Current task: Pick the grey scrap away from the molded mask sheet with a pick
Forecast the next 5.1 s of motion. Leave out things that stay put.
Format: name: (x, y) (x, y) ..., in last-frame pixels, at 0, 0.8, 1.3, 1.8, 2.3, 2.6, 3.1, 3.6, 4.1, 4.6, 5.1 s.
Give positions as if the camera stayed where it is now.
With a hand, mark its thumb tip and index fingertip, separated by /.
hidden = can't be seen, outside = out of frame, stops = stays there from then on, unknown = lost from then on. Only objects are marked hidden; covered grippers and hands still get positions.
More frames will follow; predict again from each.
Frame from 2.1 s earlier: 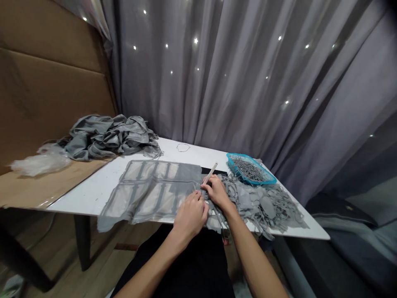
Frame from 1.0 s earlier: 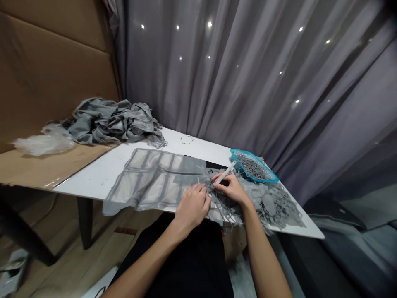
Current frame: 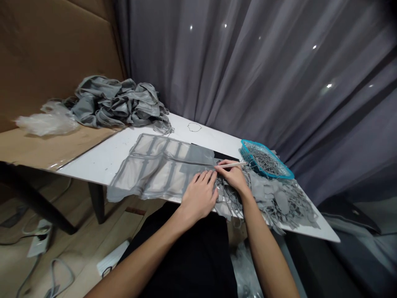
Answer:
thin white flat pick: (231, 166) (231, 174) (231, 172) (232, 167) (229, 170) (229, 173) (229, 175) (228, 176) (226, 177) (223, 177) (232, 170)
right hand: (214, 165)/(216, 168) (214, 170)/(217, 170) (215, 173)/(219, 174) (217, 171)/(218, 173) (216, 173)/(217, 173) (216, 174)/(218, 176) (217, 175)/(219, 179) (217, 175)/(219, 179) (216, 174)/(216, 178) (216, 171)/(213, 174) (218, 167)/(221, 173)

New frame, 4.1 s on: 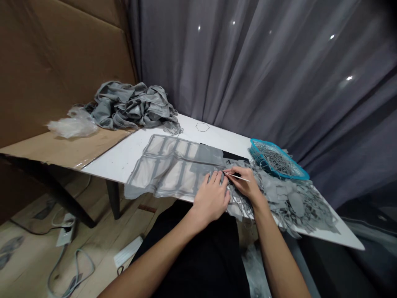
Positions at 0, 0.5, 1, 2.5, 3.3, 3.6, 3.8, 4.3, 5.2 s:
thin white flat pick: (236, 177) (233, 177) (243, 170) (230, 170) (225, 176) (227, 168) (230, 166) (237, 189) (251, 197)
left hand: (230, 190)/(227, 177) (229, 189)/(226, 177) (229, 190)/(227, 177) (222, 188)/(219, 175) (221, 189)/(219, 176) (221, 188)/(219, 176) (221, 188)/(220, 176) (210, 210)/(218, 197) (207, 214)/(219, 198)
right hand: (226, 174)/(226, 178) (226, 171)/(223, 174) (229, 167)/(231, 173) (216, 171)/(217, 173) (215, 171)/(216, 174) (217, 167)/(220, 171) (217, 165)/(222, 171) (219, 188)/(223, 193) (231, 195)/(234, 200)

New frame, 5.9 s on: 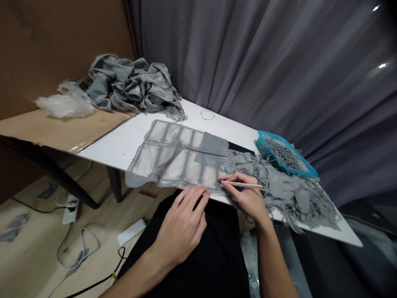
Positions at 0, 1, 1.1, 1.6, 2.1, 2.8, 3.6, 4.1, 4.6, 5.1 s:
thin white flat pick: (241, 184) (236, 197) (235, 199) (237, 196) (234, 201) (231, 199) (236, 201) (229, 205) (230, 200) (245, 189)
left hand: (202, 210)/(212, 194) (210, 210)/(219, 191) (210, 209)/(219, 191) (208, 208)/(219, 191) (207, 209)/(218, 191) (207, 209)/(219, 191) (208, 210)/(219, 191) (209, 210)/(218, 191) (209, 206)/(219, 190) (211, 205)/(218, 190)
right hand: (222, 183)/(225, 188) (222, 190)/(219, 193) (222, 190)/(219, 195) (222, 190)/(220, 194) (222, 191)/(218, 197) (224, 187)/(219, 187) (222, 192)/(218, 194) (222, 188)/(215, 192) (225, 185)/(219, 183) (231, 177)/(231, 184)

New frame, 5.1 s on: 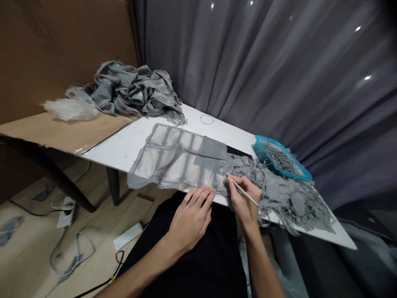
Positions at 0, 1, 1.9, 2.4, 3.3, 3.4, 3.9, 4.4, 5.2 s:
thin white flat pick: (243, 190) (220, 163) (214, 170) (213, 165) (216, 161) stops
left hand: (209, 207)/(217, 192) (207, 178)/(206, 165) stops
right hand: (229, 179)/(229, 186) (206, 161)/(207, 164) stops

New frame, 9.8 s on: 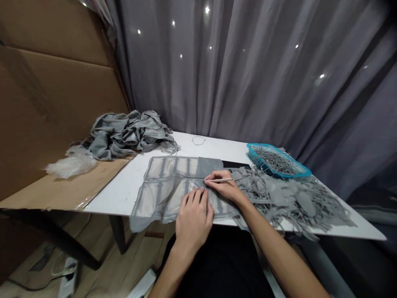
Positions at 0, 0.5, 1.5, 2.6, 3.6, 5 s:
thin white flat pick: (219, 180) (217, 181) (213, 188) (216, 181) (214, 182) (217, 183)
left hand: (207, 202)/(208, 190) (207, 202)/(208, 190) (207, 202)/(208, 190) (207, 203)/(209, 190) (208, 202)/(209, 190) (202, 227)/(211, 208)

